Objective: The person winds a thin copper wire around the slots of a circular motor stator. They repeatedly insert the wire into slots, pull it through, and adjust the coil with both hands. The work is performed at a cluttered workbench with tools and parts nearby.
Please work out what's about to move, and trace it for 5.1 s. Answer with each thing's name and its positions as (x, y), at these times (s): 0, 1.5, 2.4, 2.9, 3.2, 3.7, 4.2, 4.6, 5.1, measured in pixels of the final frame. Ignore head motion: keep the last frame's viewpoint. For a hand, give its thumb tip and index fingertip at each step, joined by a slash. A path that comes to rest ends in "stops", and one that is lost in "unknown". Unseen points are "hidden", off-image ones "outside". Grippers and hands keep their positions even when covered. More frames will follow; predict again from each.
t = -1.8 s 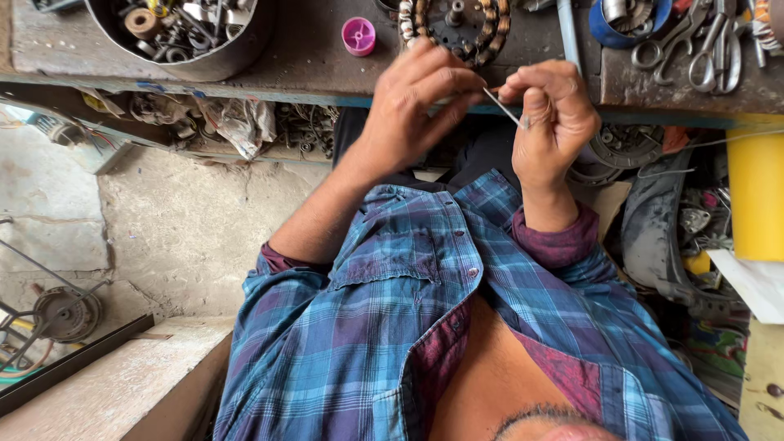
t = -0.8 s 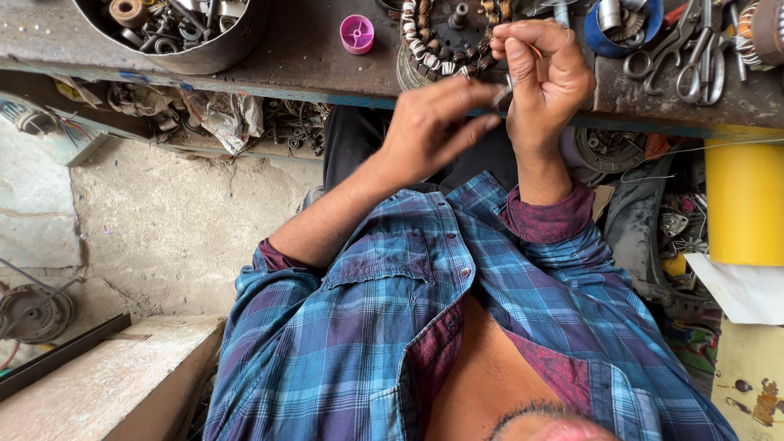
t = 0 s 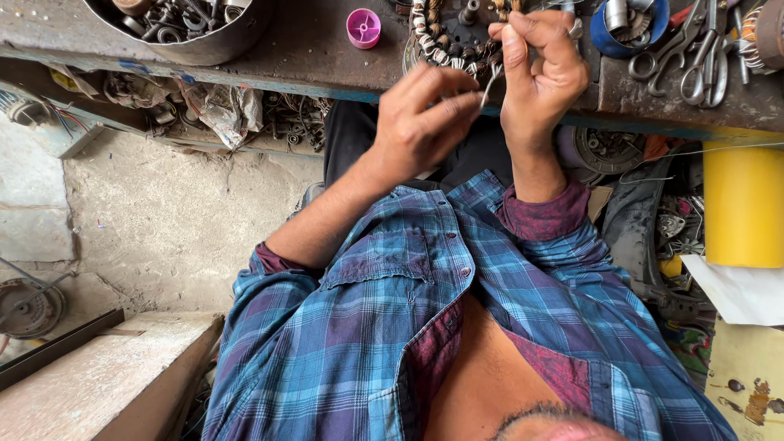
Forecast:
thin copper wire with white cord: (491, 82) (473, 45) (481, 105) (514, 109) (519, 122) (498, 136) (475, 114) (500, 152) (540, 111)
left hand: (472, 113)/(480, 94) (460, 60)/(459, 50) (440, 45)/outside (466, 82)/(477, 64) (461, 81)/(473, 64) (459, 83)/(478, 64) (489, 176)/(500, 150) (480, 161)/(497, 148) (516, 130)/(544, 98)
right hand: (506, 31)/(508, 21) (514, 54)/(511, 39) (502, 168)/(495, 175) (574, 166)/(567, 173) (612, 195)/(589, 202) (566, 154)/(556, 176) (522, 165)/(515, 181) (564, 160)/(545, 158) (543, 92)/(563, 80)

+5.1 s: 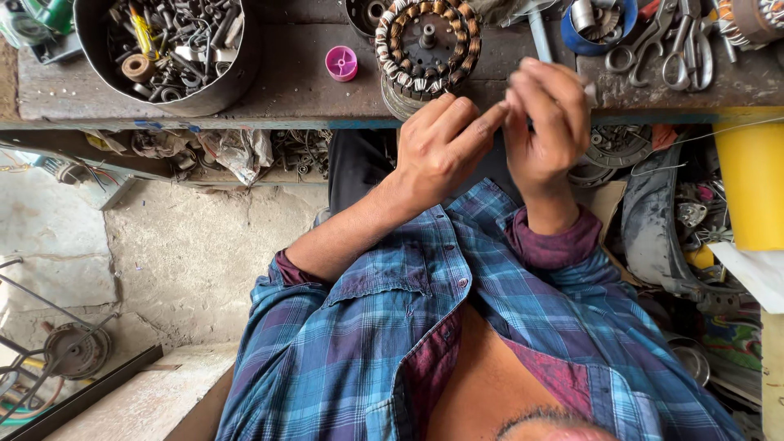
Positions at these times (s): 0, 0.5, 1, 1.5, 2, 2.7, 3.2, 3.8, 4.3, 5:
thin copper wire with white cord: (507, 108) (482, 77) (488, 78) (482, 93) (494, 66) (476, 62) (477, 65) (473, 70) (467, 67) (452, 73)
left hand: (488, 129)/(506, 96) (476, 105)/(472, 81) (442, 70)/(446, 49) (453, 65)/(438, 64) (447, 80)/(444, 66) (436, 87)/(436, 68) (428, 81)/(435, 62) (428, 82)/(431, 65) (444, 92)/(430, 62) (431, 83)/(430, 72)
right hand: (510, 89)/(523, 76) (487, 62)/(493, 53) (506, 34)/(507, 28) (495, 57)/(498, 49) (485, 22)/(489, 17) (462, 23)/(466, 17) (465, 30)/(468, 23) (458, 31)/(459, 40) (449, 37)/(452, 35) (452, 37)/(450, 35)

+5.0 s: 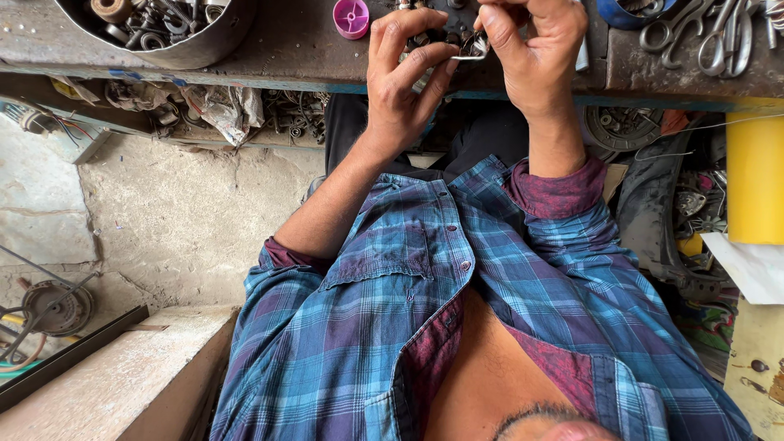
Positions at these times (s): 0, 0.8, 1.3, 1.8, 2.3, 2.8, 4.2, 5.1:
thin copper wire with white cord: (479, 51) (472, 50) (452, 46) (458, 48) (454, 58) (461, 61) (478, 94) (467, 84)
left hand: (453, 61)/(455, 48) (451, 59)/(446, 49) (449, 75)/(442, 66) (440, 73)/(434, 67) (434, 57)/(430, 47) (440, 75)/(435, 70) (470, 51)/(468, 35) (462, 86)/(467, 64)
right hand: (484, 9)/(481, 6) (479, 26)/(480, 16) (458, 20)/(462, 14) (462, 23)/(475, 20) (461, 40)/(474, 36) (474, 43)/(481, 38) (488, 47)/(494, 41) (475, 34)/(477, 28)

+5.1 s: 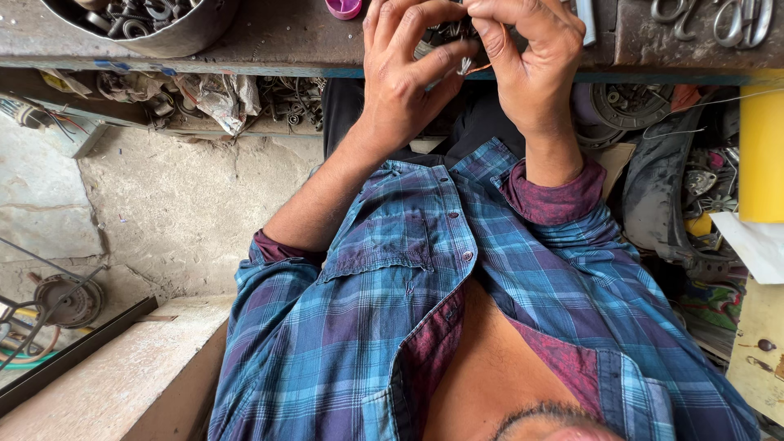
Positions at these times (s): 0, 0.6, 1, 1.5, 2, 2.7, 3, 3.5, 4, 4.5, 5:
thin copper wire with white cord: (468, 67) (467, 52) (461, 44) (464, 35) outside (455, 8) (450, 12) (473, 51) (491, 69) (503, 53) (501, 61)
left hand: (463, 70)/(468, 46) (449, 53)/(443, 45) (443, 45)/(436, 39) (444, 35)/(437, 30) (441, 7)/(437, 4) (437, 12)/(434, 5) (438, 12)/(434, 7) (469, 81)/(449, 69) (471, 23)/(467, 2) (471, 45)/(467, 28) (481, 30)/(470, 13)
right hand: (476, 13)/(478, 6) (478, 8)/(470, 5) (477, 13)/(474, 9) (482, 5)/(481, 0) (483, 14)/(484, 7) (483, 24)/(480, 19) (473, 22)/(472, 16) (477, 5)/(478, 5) (496, 10)/outside (510, 1)/outside (498, 10)/outside

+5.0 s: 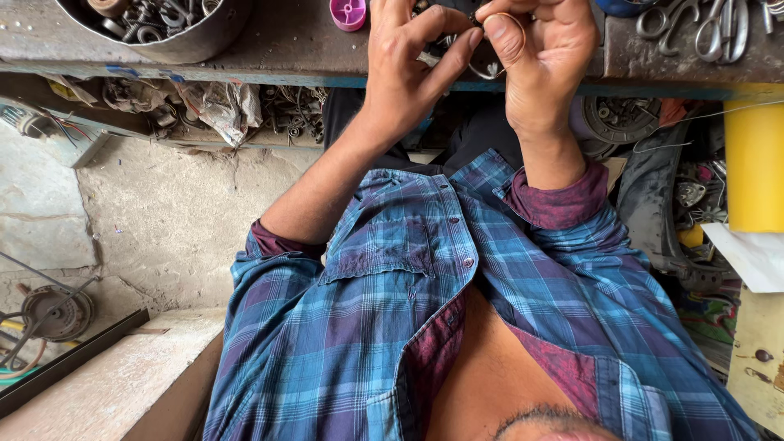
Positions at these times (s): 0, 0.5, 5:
thin copper wire with white cord: (495, 69) (488, 52) (450, 37)
left hand: (476, 39)/(466, 23) (469, 37)/(454, 23) (446, 53)/(439, 49)
right hand: (492, 20)/(507, 2) (508, 6)/(516, 4) unknown

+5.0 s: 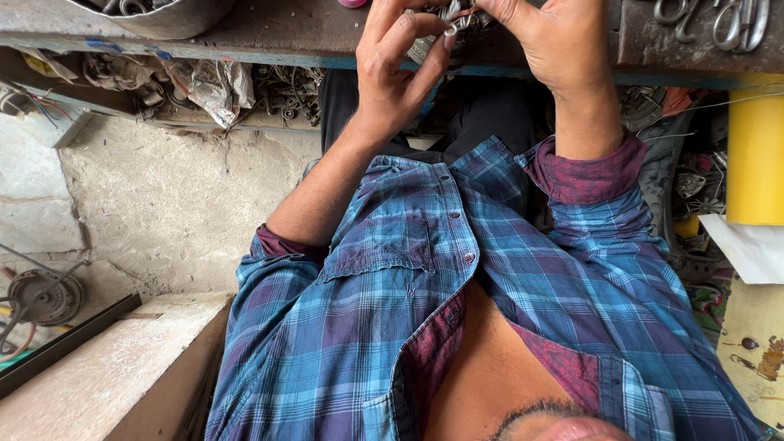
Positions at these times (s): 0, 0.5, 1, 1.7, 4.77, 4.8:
thin copper wire with white cord: (457, 18) (472, 46) (473, 51) (476, 59) (460, 30) (460, 30)
left hand: (451, 35)/(445, 32) (449, 46)/(443, 43) (461, 45)/(450, 21) (470, 14)/(460, 9) (451, 46)/(445, 42) (451, 46)/(445, 42)

